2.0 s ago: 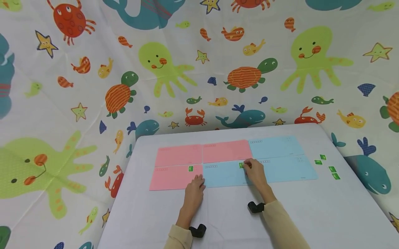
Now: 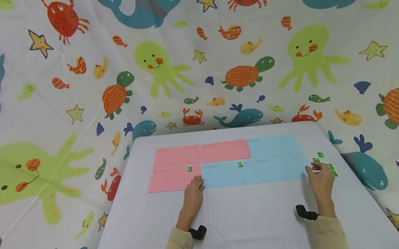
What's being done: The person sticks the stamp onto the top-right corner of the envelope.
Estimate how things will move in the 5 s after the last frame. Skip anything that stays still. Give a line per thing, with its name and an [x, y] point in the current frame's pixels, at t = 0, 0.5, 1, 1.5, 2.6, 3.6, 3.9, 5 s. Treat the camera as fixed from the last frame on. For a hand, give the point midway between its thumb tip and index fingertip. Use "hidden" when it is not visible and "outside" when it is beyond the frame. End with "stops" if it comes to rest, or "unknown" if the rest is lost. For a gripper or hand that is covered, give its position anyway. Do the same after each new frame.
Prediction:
green postage stamp: [335, 174] [335, 173] [333, 173] [332, 173] [330, 174] [333, 173] [333, 173] [323, 166]
left hand: [200, 184] [200, 184] [199, 185] [199, 185] [205, 180] [256, 178] stops
right hand: [309, 167] [330, 171] [335, 175] [333, 176] [331, 176] [333, 176] [333, 176] [317, 168]

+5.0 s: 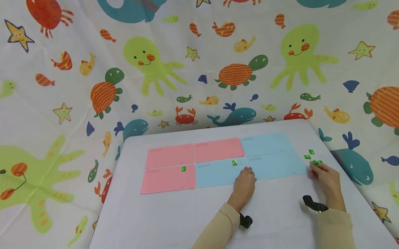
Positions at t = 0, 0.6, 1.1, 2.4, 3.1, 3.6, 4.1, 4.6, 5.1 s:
green postage stamp: [314, 163] [305, 157] [291, 155] [285, 156] stops
right hand: [308, 165] [304, 160] [293, 155] [286, 156] [287, 156] [293, 157] [309, 159] [313, 158] [309, 157]

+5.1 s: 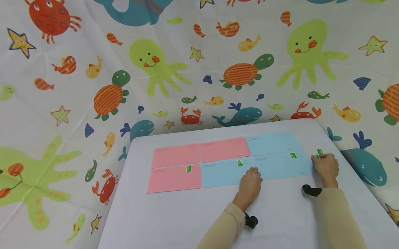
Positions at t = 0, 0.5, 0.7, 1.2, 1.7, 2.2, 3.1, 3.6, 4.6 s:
green postage stamp: [315, 156] [317, 157] [317, 156] [314, 157] [313, 157] [311, 158] [304, 147] [293, 137] [283, 136]
left hand: [257, 177] [257, 177] [257, 178] [255, 177] [255, 175] [254, 158] [249, 156] stops
right hand: [317, 158] [317, 157] [316, 158] [317, 158] [315, 158] [314, 159] [306, 147] [294, 137] [284, 137]

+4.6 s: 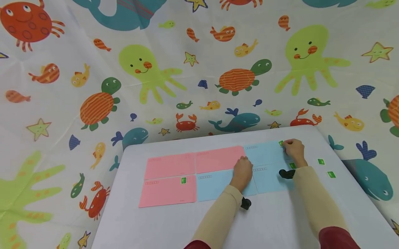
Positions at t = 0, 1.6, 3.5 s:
left hand: [247, 163] [246, 166] [208, 161]

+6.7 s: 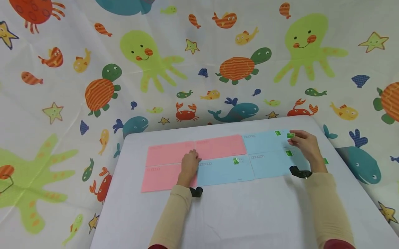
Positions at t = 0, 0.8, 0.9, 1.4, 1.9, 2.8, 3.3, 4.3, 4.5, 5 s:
green postage stamp: [291, 136] [268, 134] [265, 134] [251, 134] [243, 136] [233, 138] [231, 139] stops
right hand: [289, 133] [266, 131] [264, 131] [251, 132] [242, 134] [233, 137] [230, 138] [229, 138] [230, 137] [235, 135]

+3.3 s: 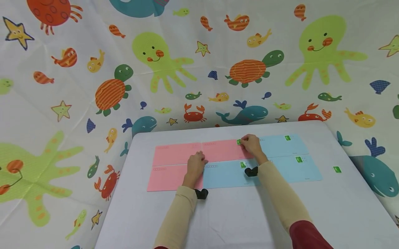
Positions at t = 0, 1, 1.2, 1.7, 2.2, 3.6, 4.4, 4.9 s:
left hand: [203, 159] [203, 160] [203, 159] [203, 159] [202, 159] [199, 154] [198, 152] [190, 150]
right hand: [238, 140] [237, 141] [238, 140] [243, 137] [251, 140] [285, 153] [301, 159] [314, 161]

